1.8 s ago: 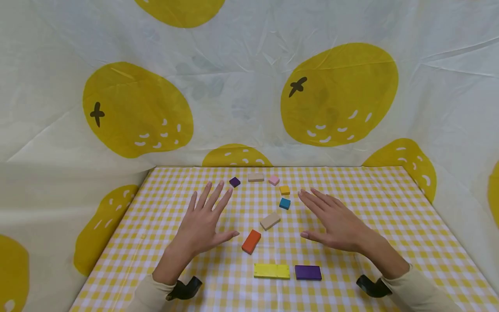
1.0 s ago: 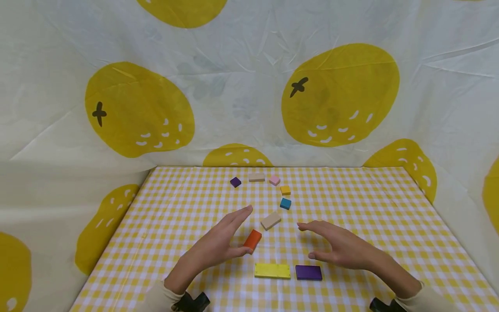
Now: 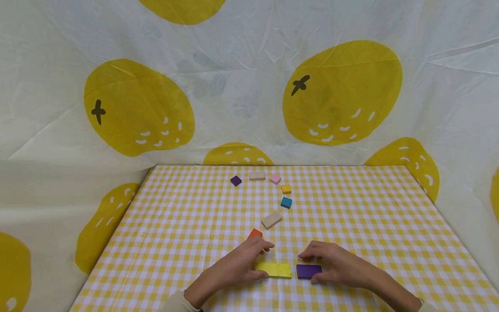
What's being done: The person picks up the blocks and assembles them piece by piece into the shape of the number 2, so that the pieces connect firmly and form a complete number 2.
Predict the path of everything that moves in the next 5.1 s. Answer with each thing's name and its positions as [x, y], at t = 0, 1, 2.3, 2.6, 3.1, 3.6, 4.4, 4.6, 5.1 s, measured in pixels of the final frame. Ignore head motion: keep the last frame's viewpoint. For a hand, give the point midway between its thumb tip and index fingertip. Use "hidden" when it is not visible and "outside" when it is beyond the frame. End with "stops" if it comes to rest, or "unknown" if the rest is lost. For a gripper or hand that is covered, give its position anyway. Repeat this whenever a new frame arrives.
long yellow block: [274, 270] [275, 268] [279, 251] [279, 249] stops
purple rectangular block: [309, 271] [307, 270] [306, 250] [306, 249] stops
left hand: [276, 263] [279, 270] [283, 253] [284, 251] stops
right hand: [310, 272] [310, 275] [301, 255] [300, 253] [300, 252] stops

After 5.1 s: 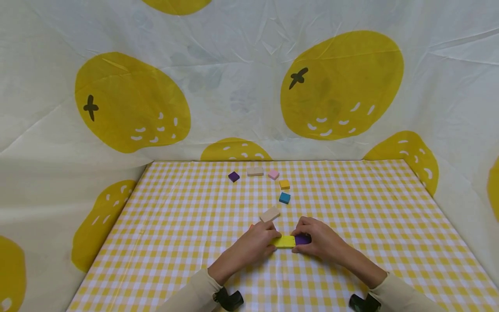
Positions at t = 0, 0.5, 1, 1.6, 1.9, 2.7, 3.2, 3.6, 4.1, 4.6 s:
orange rectangular block: [252, 228] [252, 228] [252, 228] [252, 228] [252, 233] [254, 230] [258, 226] [262, 222] [267, 221] [271, 221]
wide natural wood block: [270, 214] [270, 214] [270, 214] [270, 214] [270, 214] [270, 214] [270, 215] [273, 212] [277, 210] [281, 210]
left hand: [284, 244] [284, 243] [282, 238] [262, 229] [259, 232] [259, 230] [265, 227] [269, 225] [274, 223] [278, 223]

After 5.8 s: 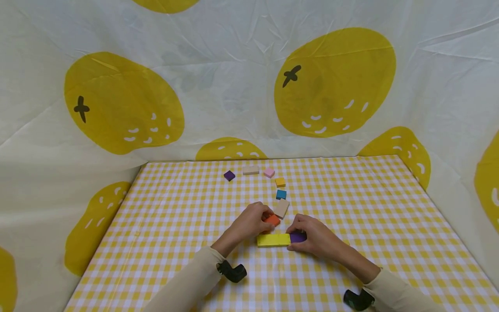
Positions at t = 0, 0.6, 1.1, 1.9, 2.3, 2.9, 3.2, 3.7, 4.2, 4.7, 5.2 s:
long yellow block: [274, 240] [274, 240] [274, 240] [274, 240] [274, 240] [274, 240] [285, 237] stops
left hand: [280, 222] [281, 223] [281, 223] [281, 223] [283, 223] [292, 233] [297, 237] [300, 241] stops
right hand: [291, 243] [291, 243] [291, 243] [291, 243] [292, 243] [299, 242] [302, 242] stops

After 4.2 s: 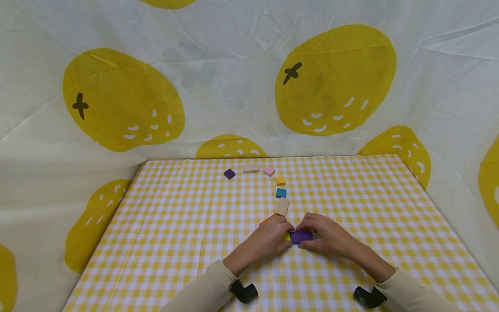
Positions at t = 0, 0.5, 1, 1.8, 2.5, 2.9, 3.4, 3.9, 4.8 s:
right hand: [302, 241] [301, 241] [304, 239] [295, 211] [288, 209] [289, 211] [290, 213] [290, 213] [289, 200]

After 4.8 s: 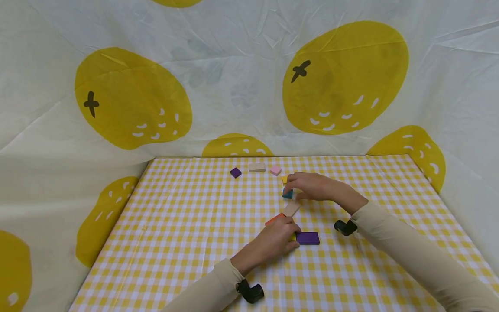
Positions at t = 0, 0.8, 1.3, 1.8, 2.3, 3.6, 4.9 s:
small teal block: [288, 194] [289, 194] [294, 195] [297, 197] stops
right hand: [296, 199] [295, 197] [299, 199] [303, 202] [304, 203] [300, 184] [297, 186]

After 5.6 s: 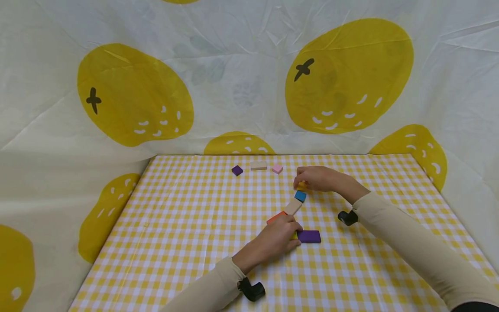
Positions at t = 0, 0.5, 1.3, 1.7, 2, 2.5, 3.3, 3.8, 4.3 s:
small pink block: [277, 168] [277, 168] [277, 168] [277, 168] [277, 168] [277, 168] [277, 169] [283, 172] [290, 173]
right hand: [305, 189] [306, 191] [306, 191] [306, 189] [306, 179] [290, 171] [282, 171] [287, 174] [292, 175]

